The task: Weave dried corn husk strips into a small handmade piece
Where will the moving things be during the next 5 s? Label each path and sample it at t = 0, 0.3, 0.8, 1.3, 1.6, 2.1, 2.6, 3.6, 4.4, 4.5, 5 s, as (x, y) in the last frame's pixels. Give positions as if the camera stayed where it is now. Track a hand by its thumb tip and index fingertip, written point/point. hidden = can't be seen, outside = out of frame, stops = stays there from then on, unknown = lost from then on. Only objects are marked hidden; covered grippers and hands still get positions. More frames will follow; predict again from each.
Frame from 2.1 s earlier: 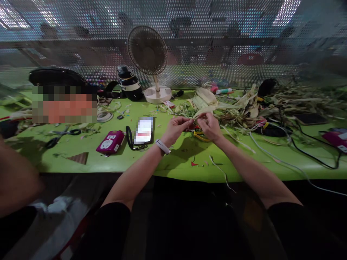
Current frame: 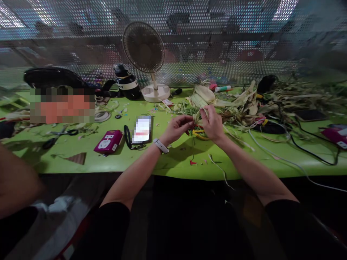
pale corn husk strip weaving: (197, 118) (196, 118) (194, 115) (190, 119) (192, 120) (190, 118) (190, 114) (190, 118) stops
left hand: (195, 124)/(194, 121) (196, 124)/(192, 122) (191, 117)/(185, 118) (191, 123)/(186, 122) (192, 128)/(190, 123) (189, 119)/(186, 120) (189, 117)/(183, 118) (191, 120)/(186, 121) stops
right hand: (200, 110)/(199, 111) (199, 111)/(199, 113) (193, 114)/(196, 113) (191, 122)/(191, 123) (192, 119)/(193, 121) (193, 116)/(194, 118) (191, 119)/(195, 116) (192, 120)/(196, 118) (192, 117)/(194, 118) stops

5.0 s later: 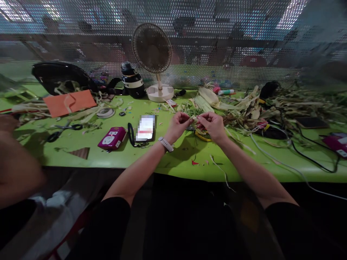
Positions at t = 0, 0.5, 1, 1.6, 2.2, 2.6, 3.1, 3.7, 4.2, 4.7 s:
pale corn husk strip weaving: (195, 119) (196, 120) (198, 120) (202, 126) (200, 125) (197, 123) (199, 121) (193, 116) (191, 118) (188, 122)
left hand: (195, 120)/(188, 119) (195, 125)/(194, 124) (200, 130)/(197, 125) (204, 136)/(202, 133) (199, 125)/(194, 126) (197, 119)/(195, 121) (200, 125)/(197, 126) (193, 115)/(190, 113) (194, 116)/(190, 112) (196, 117)/(193, 114)
right hand: (196, 116)/(199, 120) (195, 117)/(198, 120) (198, 118)/(200, 120) (200, 111)/(203, 115) (199, 112)/(203, 123) (198, 121)/(204, 123) (199, 116)/(206, 119) (194, 123)/(199, 125) (186, 131)/(189, 132) (188, 135)/(191, 138)

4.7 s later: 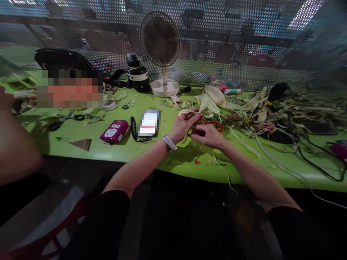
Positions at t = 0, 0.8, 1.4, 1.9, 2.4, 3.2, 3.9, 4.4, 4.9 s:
pale corn husk strip weaving: (194, 119) (204, 118) (205, 122) (204, 122) (201, 118) (204, 115) (201, 113) stops
left hand: (203, 115)/(199, 112) (208, 131)/(201, 118) (207, 126)/(204, 119) (205, 125)/(205, 126) (199, 112)/(201, 113) (204, 116)/(203, 120) (201, 116)/(198, 116) (202, 116)/(197, 118) (202, 115)/(201, 116)
right hand: (193, 133)/(195, 136) (200, 119)/(201, 120) (202, 116)/(202, 118) (202, 115)/(203, 118) (203, 118)/(202, 119) (209, 110)/(210, 116) (201, 121)/(203, 123) (205, 119)/(207, 121) (205, 115)/(203, 117)

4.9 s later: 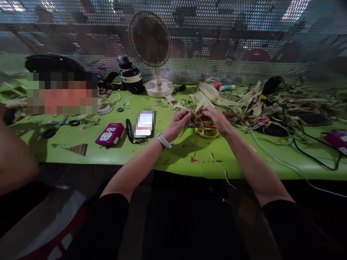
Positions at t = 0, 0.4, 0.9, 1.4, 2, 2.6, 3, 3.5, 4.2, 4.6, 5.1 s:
pale corn husk strip weaving: (195, 113) (196, 112) (196, 111) (197, 114) (199, 117) (197, 118) (199, 122) (200, 124) (199, 123) (197, 122) (192, 115)
left hand: (196, 113)/(195, 115) (196, 113)/(192, 119) (196, 111)/(193, 117) (200, 118)/(196, 122) (202, 122)/(200, 124) (205, 126)/(203, 127) (203, 127)/(201, 128) (204, 129)/(198, 131) (203, 125)/(198, 131) (200, 121)/(197, 126) (194, 112)/(195, 116)
right hand: (199, 113)/(198, 115) (197, 112)/(194, 115) (197, 111)/(193, 112) (197, 112)/(194, 112) (206, 104)/(206, 100) (195, 114)/(194, 117) (196, 113)/(195, 118) (202, 122)/(205, 124) (198, 122)/(203, 123) (198, 116)/(202, 116) (192, 122)/(191, 126)

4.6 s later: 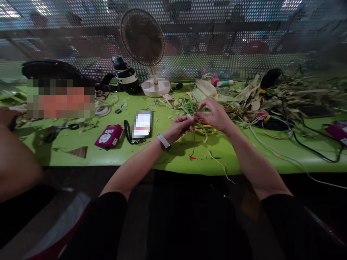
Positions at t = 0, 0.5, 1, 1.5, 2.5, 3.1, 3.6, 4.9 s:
pale corn husk strip weaving: (194, 120) (188, 113) (189, 114) (189, 116) (197, 120) (198, 120) (196, 115) (187, 115)
left hand: (197, 119)/(194, 123) (190, 110)/(191, 113) (191, 110)/(193, 113) (194, 114)/(192, 118) (199, 128)/(200, 129) (200, 135)/(198, 138) (195, 119)/(194, 127) (189, 112)/(187, 117)
right hand: (194, 114)/(199, 114) (189, 120)/(189, 124) (191, 120)/(191, 124) (191, 121)/(190, 125) (197, 109)/(195, 115) (187, 121)/(187, 123) (195, 109)/(193, 118) (193, 118)/(198, 123)

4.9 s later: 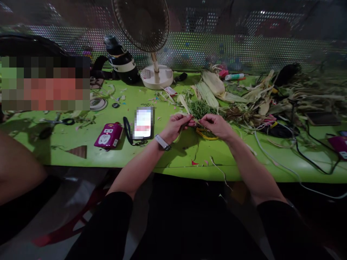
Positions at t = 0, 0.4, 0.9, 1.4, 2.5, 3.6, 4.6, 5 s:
pale corn husk strip weaving: (192, 118) (188, 116) (189, 117) (195, 115) (188, 113) (199, 118) (193, 112) (198, 123)
left hand: (194, 115)/(192, 119) (189, 112)/(190, 109) (191, 114)/(190, 112) (193, 119)/(194, 118) (187, 113)/(183, 112) (198, 124)/(198, 122) (189, 113)/(186, 111) (197, 129)/(195, 126)
right hand: (198, 122)/(202, 126) (191, 127)/(194, 126) (192, 128)/(194, 125) (200, 118)/(198, 118) (195, 122)/(194, 121) (204, 114)/(204, 116) (199, 121)/(201, 116) (200, 119)/(200, 119)

